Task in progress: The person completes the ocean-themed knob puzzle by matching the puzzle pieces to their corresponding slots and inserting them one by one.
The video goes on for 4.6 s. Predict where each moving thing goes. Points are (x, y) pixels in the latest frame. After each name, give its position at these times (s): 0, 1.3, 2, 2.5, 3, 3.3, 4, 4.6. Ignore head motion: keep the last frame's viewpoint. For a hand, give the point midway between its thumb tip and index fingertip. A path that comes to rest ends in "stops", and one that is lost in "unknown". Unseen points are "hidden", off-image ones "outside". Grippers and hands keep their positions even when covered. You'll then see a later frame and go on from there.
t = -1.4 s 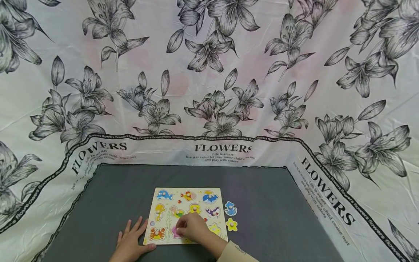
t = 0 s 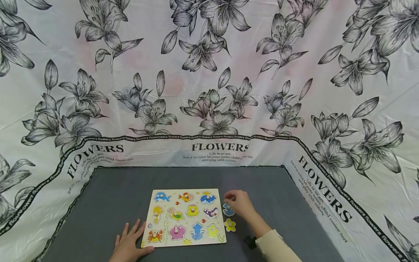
blue squid puzzle piece: (228, 210) (225, 204) (206, 211) (197, 225) (195, 230) stops
right hand: (227, 198) (227, 201) (208, 208) (200, 219) (197, 226) (197, 227) (210, 213) (226, 214)

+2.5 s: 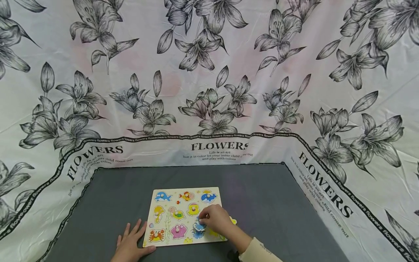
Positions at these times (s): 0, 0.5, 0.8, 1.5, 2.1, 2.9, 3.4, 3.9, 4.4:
yellow starfish puzzle piece: (233, 222) (233, 222) (233, 222) (233, 222) (233, 222) (228, 221) (217, 226) (214, 230) (214, 230)
right hand: (202, 220) (200, 227) (200, 227) (212, 213) (228, 213) (231, 220) (222, 225) (216, 229) (216, 230)

